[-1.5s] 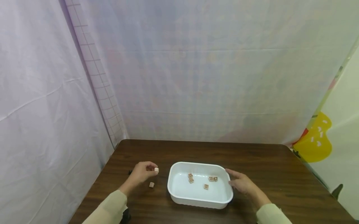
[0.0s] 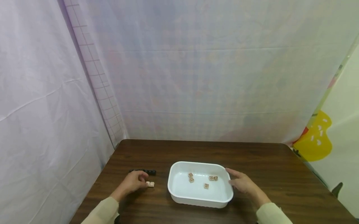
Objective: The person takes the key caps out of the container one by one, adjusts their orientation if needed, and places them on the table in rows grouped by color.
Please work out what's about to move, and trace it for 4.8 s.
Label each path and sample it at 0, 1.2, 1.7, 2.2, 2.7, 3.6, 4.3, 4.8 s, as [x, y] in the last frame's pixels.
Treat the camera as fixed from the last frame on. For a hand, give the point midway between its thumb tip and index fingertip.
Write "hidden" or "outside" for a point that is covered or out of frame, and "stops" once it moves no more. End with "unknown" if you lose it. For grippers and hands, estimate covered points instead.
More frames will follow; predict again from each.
beige key cap: [191, 180] [191, 180] [193, 182] [193, 181] [194, 177] [189, 175] [167, 173] [150, 174]
left hand: [154, 180] [197, 175] [196, 180] [197, 179] [199, 176] [194, 175] [175, 172] [157, 173]

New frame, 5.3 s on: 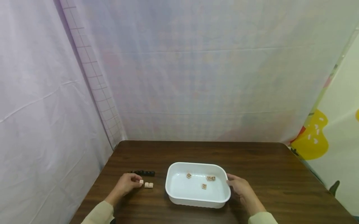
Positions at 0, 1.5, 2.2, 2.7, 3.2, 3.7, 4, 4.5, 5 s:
beige key cap: [204, 186] [204, 186] [204, 186] [204, 186] [204, 187] [201, 181] [201, 179] [198, 180] [189, 174]
left hand: [148, 180] [170, 171] [203, 178] [208, 182] [208, 184] [205, 180] [206, 178] [205, 179] [196, 173]

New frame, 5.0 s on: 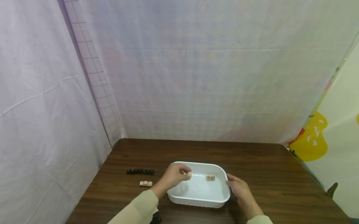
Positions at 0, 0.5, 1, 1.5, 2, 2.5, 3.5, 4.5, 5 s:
beige key cap: [189, 174] [166, 172] [138, 173] [137, 182] stops
left hand: [196, 173] [173, 171] [145, 173] [143, 182] [144, 183] [149, 176] [195, 171] [198, 178] [197, 175]

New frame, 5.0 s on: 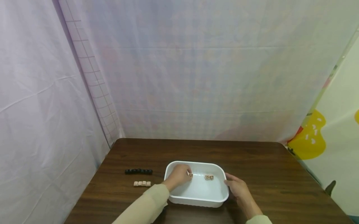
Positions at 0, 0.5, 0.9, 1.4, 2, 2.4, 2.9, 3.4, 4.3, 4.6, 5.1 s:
beige key cap: [190, 175] [189, 174] [186, 173] [182, 172] [168, 172] [158, 172] [140, 172] [130, 179] [131, 184] stops
left hand: [195, 174] [195, 173] [193, 172] [189, 171] [175, 170] [165, 171] [147, 172] [138, 177] [138, 183] [138, 182] [145, 176]

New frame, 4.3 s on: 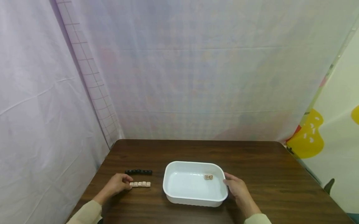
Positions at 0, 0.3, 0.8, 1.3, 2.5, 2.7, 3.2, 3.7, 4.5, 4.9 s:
beige key cap: [206, 177] [206, 177] [206, 177] [206, 177] [206, 177] [207, 178] [205, 182] [204, 177] [201, 177] [197, 175]
left hand: [138, 183] [138, 183] [145, 176] [169, 168] [210, 175] [211, 177] [210, 178] [208, 177] [206, 176] [202, 175]

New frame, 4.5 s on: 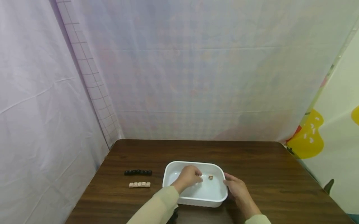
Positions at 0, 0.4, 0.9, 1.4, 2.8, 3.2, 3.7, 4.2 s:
beige key cap: [201, 177] [197, 176] [190, 173] [179, 171] [126, 178] [126, 183] [128, 185] hidden
left hand: [206, 176] [202, 175] [196, 173] [185, 171] [134, 178] [134, 182] [135, 182] [154, 165]

